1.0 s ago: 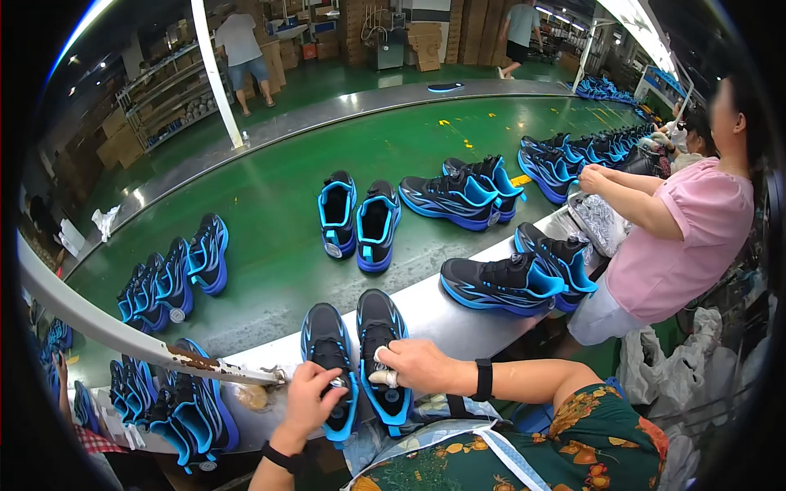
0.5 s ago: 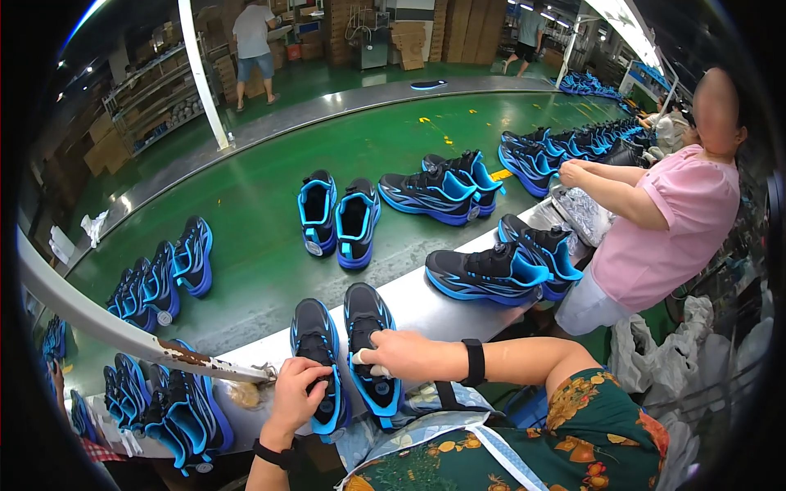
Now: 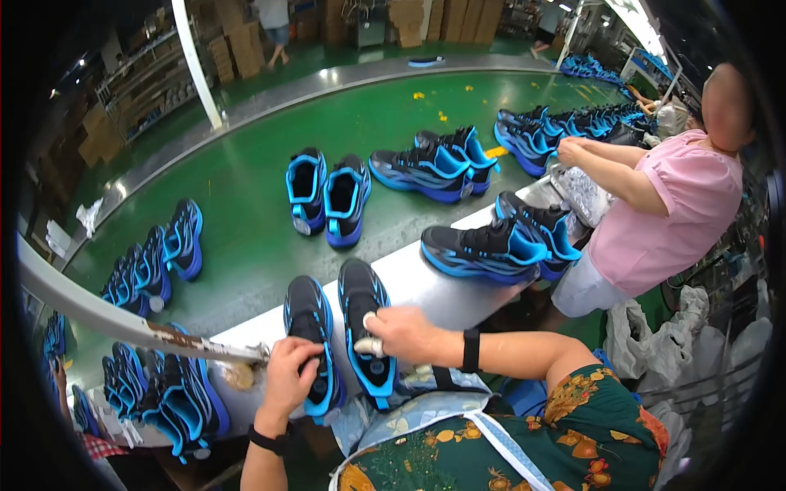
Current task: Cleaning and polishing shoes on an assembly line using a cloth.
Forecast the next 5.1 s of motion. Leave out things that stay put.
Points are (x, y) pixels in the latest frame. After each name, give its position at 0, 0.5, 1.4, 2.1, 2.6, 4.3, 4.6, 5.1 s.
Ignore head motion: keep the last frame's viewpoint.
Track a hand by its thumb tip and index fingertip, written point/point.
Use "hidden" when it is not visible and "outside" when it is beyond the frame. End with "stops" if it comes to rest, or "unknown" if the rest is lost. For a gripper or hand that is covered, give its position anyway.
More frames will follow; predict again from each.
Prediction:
black and blue dial sneaker: (311, 344) (306, 335) (306, 335) (306, 335) (306, 335) (285, 337) stops
left hand: (313, 363)/(318, 350) (338, 376)/(337, 361) (373, 356)/(380, 354) (375, 354)/(386, 353) (369, 353)/(386, 356) (321, 364)/(318, 335) (320, 363)/(314, 329) (325, 367)/(320, 332)
right hand: (364, 347)/(374, 328) (366, 306)/(359, 293) (377, 349)/(356, 333) (373, 340)/(364, 323) (374, 351)/(360, 338) (321, 321)/(303, 299) stops

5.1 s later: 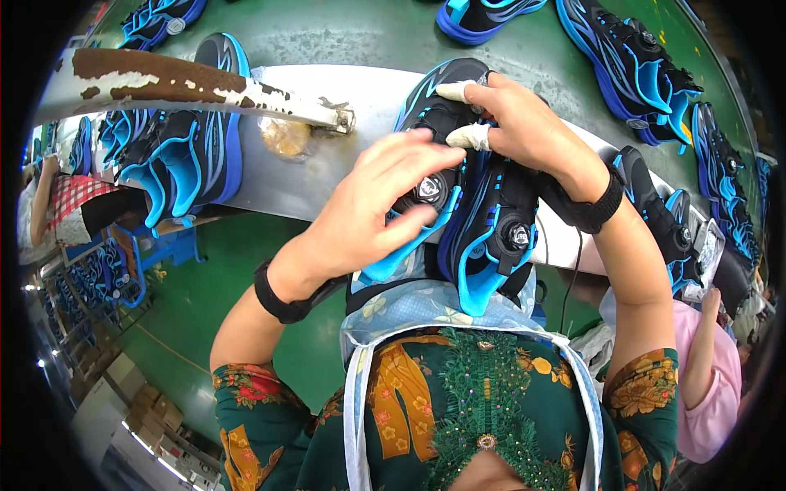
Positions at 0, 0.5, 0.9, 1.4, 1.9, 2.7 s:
black and blue dial sneaker: (427, 160) (425, 158) (425, 159) (423, 165) (420, 178) (413, 185)
left hand: (427, 217)/(460, 169) (419, 200)/(433, 140) (430, 214)/(414, 166) (422, 209)/(413, 175) (385, 240)/(402, 248) (403, 204)/(423, 210)
right hand: (456, 140)/(448, 89) (455, 139)/(447, 88) (455, 139)/(446, 89) (453, 144)/(440, 90) (448, 171)/(447, 135) (442, 218)/(413, 175)

